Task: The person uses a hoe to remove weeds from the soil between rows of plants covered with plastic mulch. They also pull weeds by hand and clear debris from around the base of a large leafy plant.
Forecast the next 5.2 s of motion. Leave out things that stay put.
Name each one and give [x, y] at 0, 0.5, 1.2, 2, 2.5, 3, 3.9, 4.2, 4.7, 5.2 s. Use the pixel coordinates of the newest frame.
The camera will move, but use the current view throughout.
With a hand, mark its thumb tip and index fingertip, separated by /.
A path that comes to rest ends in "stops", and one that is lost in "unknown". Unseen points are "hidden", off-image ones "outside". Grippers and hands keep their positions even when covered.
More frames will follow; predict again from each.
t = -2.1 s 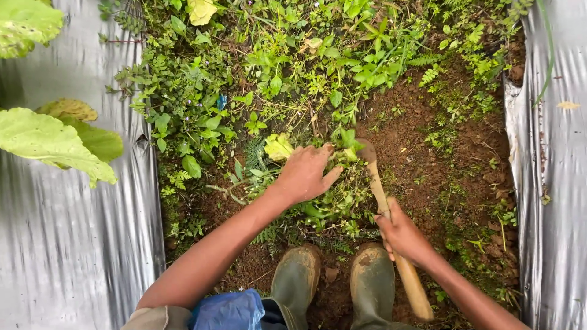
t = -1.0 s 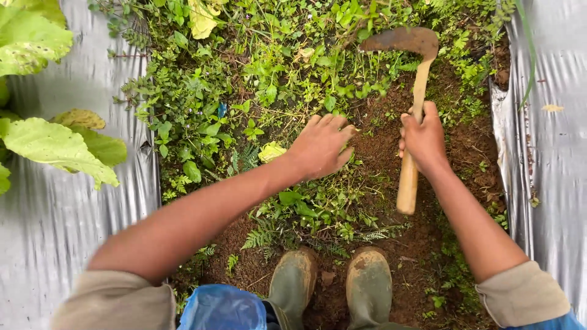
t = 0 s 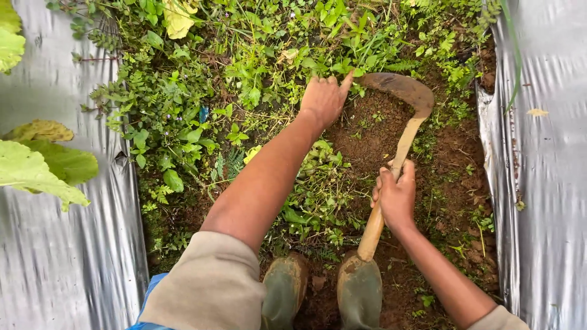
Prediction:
sickle-shaped hoe with wooden handle: [404, 147] [394, 146] [387, 155] [401, 131] [397, 140] [371, 168] [361, 180] [369, 185] [377, 147] [364, 131]
left hand: [335, 102]/[347, 75] [333, 101]/[332, 97] [324, 107]/[317, 110] [316, 125]/[312, 124] [314, 123]/[308, 127] [319, 125]/[309, 133] [308, 152]/[297, 154] [298, 163]/[288, 169] [312, 142]/[307, 118] [299, 119]/[283, 115]
right hand: [384, 172]/[388, 163] [381, 171]/[383, 163] [383, 176]/[383, 169] [380, 163]/[381, 156] [377, 172]/[376, 166] [374, 182]/[371, 178] [368, 198]/[365, 189] [375, 207]/[371, 197] [372, 170]/[370, 166] [357, 153]/[356, 147]

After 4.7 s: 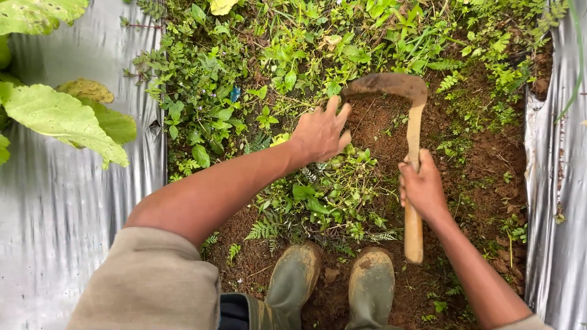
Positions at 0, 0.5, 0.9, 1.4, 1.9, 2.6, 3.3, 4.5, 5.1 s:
sickle-shaped hoe with wooden handle: [414, 143] [402, 125] [431, 120] [419, 128] [397, 145] [385, 173] [433, 142] [432, 96] [386, 138]
left hand: [348, 130]/[344, 106] [329, 110]/[313, 103] [323, 109]/[318, 109] [320, 125]/[315, 127] [320, 131]/[316, 136] [323, 142]/[323, 130] [329, 128]/[319, 120] [317, 96]/[331, 82] [326, 101]/[315, 106]
right hand: [405, 166]/[403, 161] [391, 147]/[390, 141] [403, 150]/[404, 141] [399, 156]/[397, 151] [391, 165]/[388, 162] [388, 190]/[389, 183] [422, 165]/[420, 162] [405, 130]/[406, 123] [385, 154]/[383, 151]

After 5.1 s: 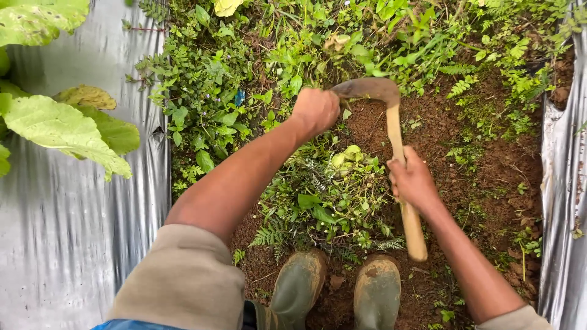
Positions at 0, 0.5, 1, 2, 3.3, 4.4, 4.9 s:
sickle-shaped hoe with wooden handle: [397, 145] [406, 150] [418, 150] [407, 173] [412, 145] [372, 143] [396, 130]
left hand: [334, 104]/[322, 109] [338, 136]/[324, 141] [338, 141]/[324, 142] [346, 158]/[338, 141] [336, 134]/[326, 120] [286, 119]/[282, 125] [292, 118]/[276, 125]
right hand: [396, 161]/[393, 158] [402, 168]/[399, 167] [415, 170]/[412, 168] [414, 196]/[412, 188] [407, 166]/[404, 161] [377, 160]/[375, 151] [392, 151]/[392, 154]

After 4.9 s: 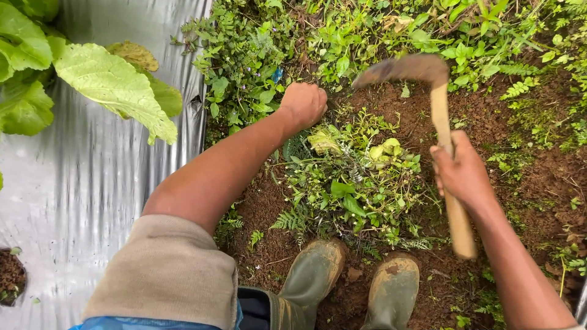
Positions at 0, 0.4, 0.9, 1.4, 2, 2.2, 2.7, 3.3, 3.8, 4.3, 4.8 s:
sickle-shaped hoe with wooden handle: [443, 128] [446, 140] [447, 148] [420, 154] [453, 151] [448, 154] [449, 190] [436, 114] [419, 109] [400, 104] [376, 140]
bunch of pulled green weeds: [354, 180] [354, 180] [354, 180] [354, 180] [357, 186] [359, 188] [357, 197] [347, 190] stops
left hand: [327, 105]/[309, 111] [326, 103]/[311, 107] [321, 101]/[310, 109] [321, 99]/[312, 101] [351, 160]/[351, 145] [357, 153]/[354, 139] [379, 177]/[385, 151] [356, 117]/[349, 94] [309, 102]/[315, 95] [305, 112]/[306, 102] [307, 127]/[305, 125]
right hand: [434, 150]/[434, 153] [442, 160]/[439, 161] [444, 168]/[442, 169] [420, 170]/[417, 165] [446, 173]/[445, 173] [441, 171]/[441, 175] [450, 207]/[446, 204] [433, 135]/[436, 135] [412, 129]/[414, 131] [392, 134]/[392, 128] [387, 156]/[385, 153]

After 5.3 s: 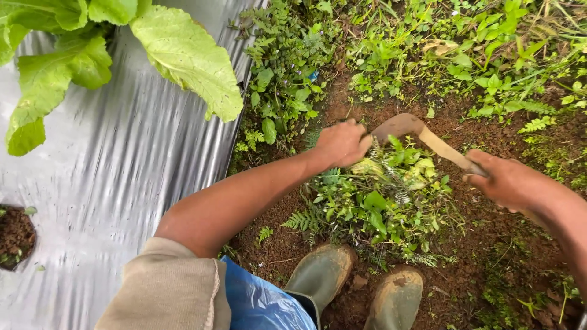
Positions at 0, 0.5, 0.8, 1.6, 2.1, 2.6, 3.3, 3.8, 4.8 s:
sickle-shaped hoe with wooden handle: [456, 158] [482, 147] [483, 155] [487, 151] [455, 136] [449, 124] [449, 131] [468, 114] [438, 139]
left hand: [369, 137]/[359, 145] [348, 101]/[342, 104] [346, 95]/[345, 110] [374, 132]/[373, 132] [374, 89]/[371, 67] [365, 89]/[362, 90] [365, 91]/[361, 101] [363, 95]/[358, 105] [362, 105]/[354, 116]
right hand: [470, 179]/[464, 174] [485, 178]/[487, 175] [484, 183]/[486, 176] [473, 169]/[473, 172] [442, 158]/[443, 150] [441, 145]/[441, 137] [442, 150]/[441, 144] [450, 142]/[450, 135] [436, 156]/[434, 151]

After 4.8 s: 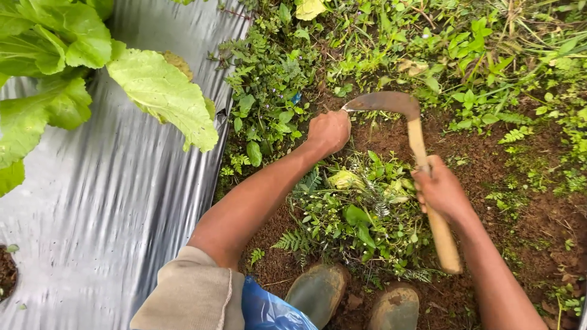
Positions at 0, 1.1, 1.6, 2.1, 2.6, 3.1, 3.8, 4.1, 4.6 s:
sickle-shaped hoe with wooden handle: [420, 156] [447, 182] [488, 153] [469, 150] [450, 152] [453, 161] [448, 190] [457, 189] [450, 193]
left hand: [346, 124]/[339, 135] [361, 149]/[367, 144] [403, 123]/[388, 100] [373, 101]/[379, 101] [369, 112]/[370, 100] [377, 116]/[373, 118] [378, 147]/[374, 142] [361, 150]/[382, 144] [372, 161]/[386, 139]
right hand: [419, 173]/[417, 168] [452, 204]/[458, 187] [467, 180]/[471, 174] [455, 172]/[458, 164] [443, 169]/[444, 163] [442, 179]/[441, 174] [445, 209]/[445, 204] [451, 205]/[451, 203] [447, 211]/[445, 211]

